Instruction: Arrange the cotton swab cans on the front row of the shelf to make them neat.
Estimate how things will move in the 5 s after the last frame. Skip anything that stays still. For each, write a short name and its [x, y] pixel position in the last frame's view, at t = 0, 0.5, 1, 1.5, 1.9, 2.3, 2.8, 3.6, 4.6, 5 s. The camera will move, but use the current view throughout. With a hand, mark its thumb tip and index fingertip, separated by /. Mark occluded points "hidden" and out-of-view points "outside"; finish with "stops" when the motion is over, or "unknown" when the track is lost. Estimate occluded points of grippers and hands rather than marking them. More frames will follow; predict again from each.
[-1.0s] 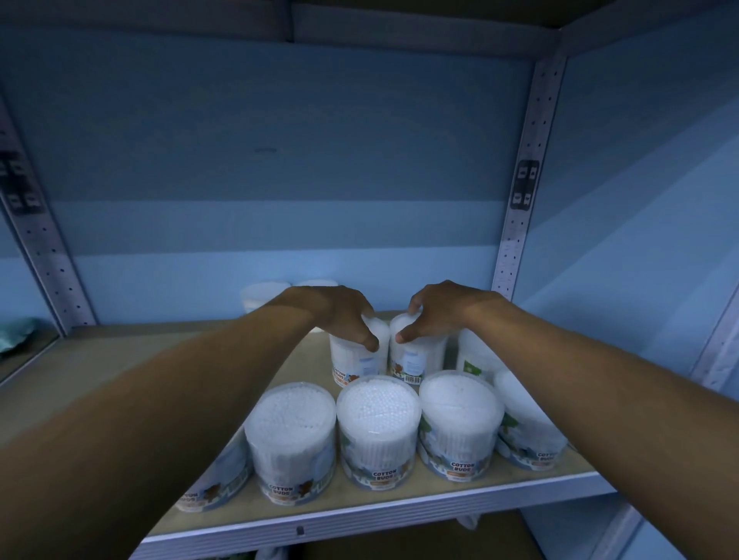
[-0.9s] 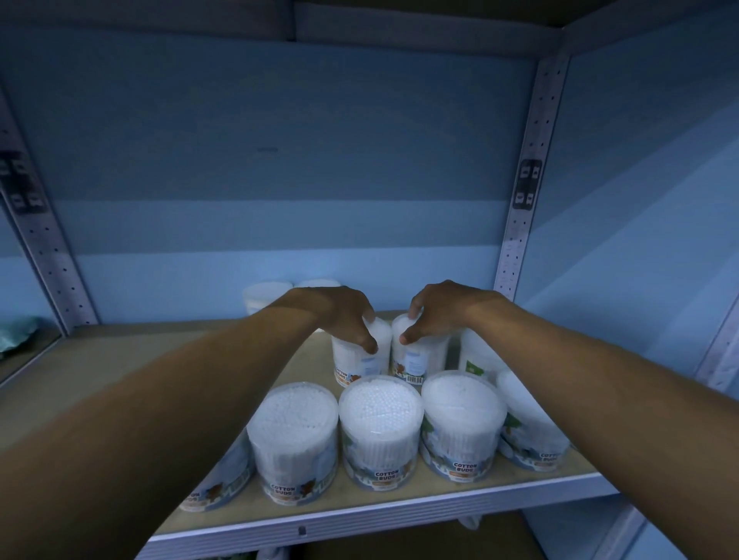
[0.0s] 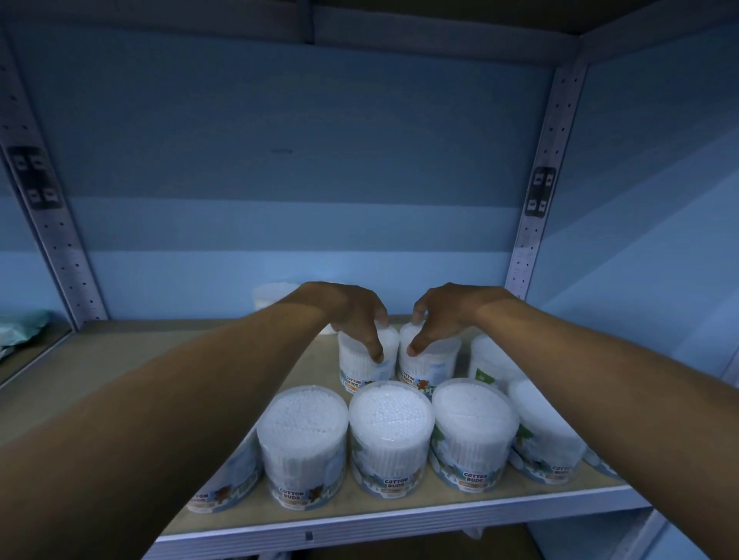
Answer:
white cotton swab can: [428, 359] [431, 358] [429, 358] [429, 359] [434, 361] [436, 363] [438, 363] [440, 363] [429, 383] hidden
white cotton swab can: [327, 289] [327, 289] [327, 289] [327, 289] [327, 289] [327, 289] [327, 289] [327, 289] [321, 304] [322, 307]
left hand: [386, 356]/[386, 325] [399, 352]/[386, 317] [396, 353]/[381, 319] [396, 355]/[380, 323] [403, 353]/[381, 328] [404, 357]/[383, 332] [405, 360]/[384, 333] [404, 362]/[383, 331] [292, 316]/[289, 273] [300, 316]/[294, 293]
right hand: [405, 352]/[416, 323] [414, 353]/[406, 315] [417, 356]/[405, 322] [413, 354]/[401, 321] [416, 361]/[407, 328] [418, 365]/[408, 332] [419, 367]/[410, 335] [412, 362]/[412, 329] [317, 309]/[324, 273] [309, 308]/[318, 276]

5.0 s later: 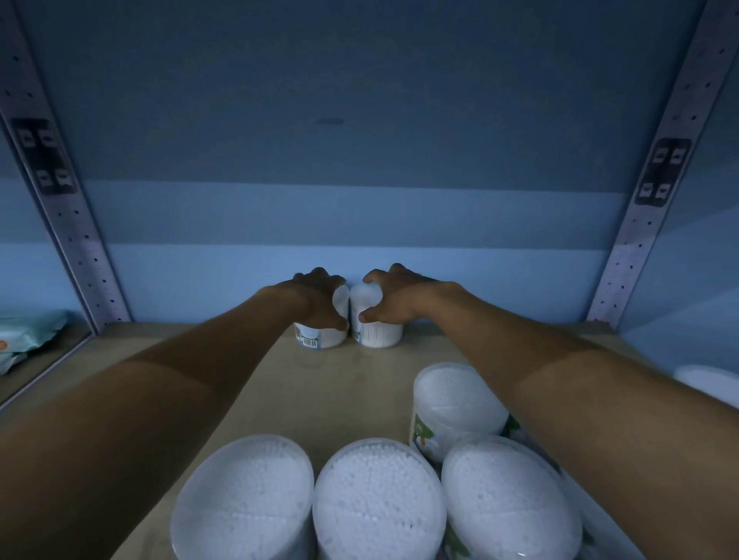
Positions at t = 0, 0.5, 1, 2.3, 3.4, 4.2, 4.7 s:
white cotton swab can: [322, 318] [320, 321] [302, 347] [281, 374] [278, 378] [283, 378] [279, 390]
white cotton swab can: [375, 316] [375, 319] [367, 349] [355, 369] [354, 376] [358, 377] [361, 393]
left hand: [350, 327]/[340, 297] [336, 325]/[341, 283] [315, 348]/[328, 301] [308, 365]/[295, 320] [311, 363]/[279, 332] [317, 359]/[287, 328] [316, 371]/[282, 349]
right hand: [360, 318]/[369, 277] [368, 314]/[363, 282] [343, 338]/[353, 312] [343, 360]/[339, 335] [347, 366]/[336, 336] [337, 364]/[332, 329] [333, 389]/[333, 348]

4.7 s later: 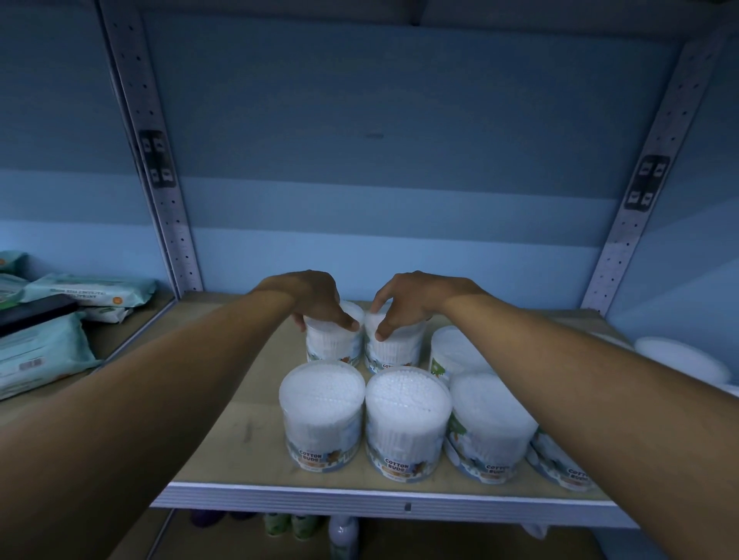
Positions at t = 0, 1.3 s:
left hand: [360, 325]/[331, 311] [351, 344]/[324, 309]

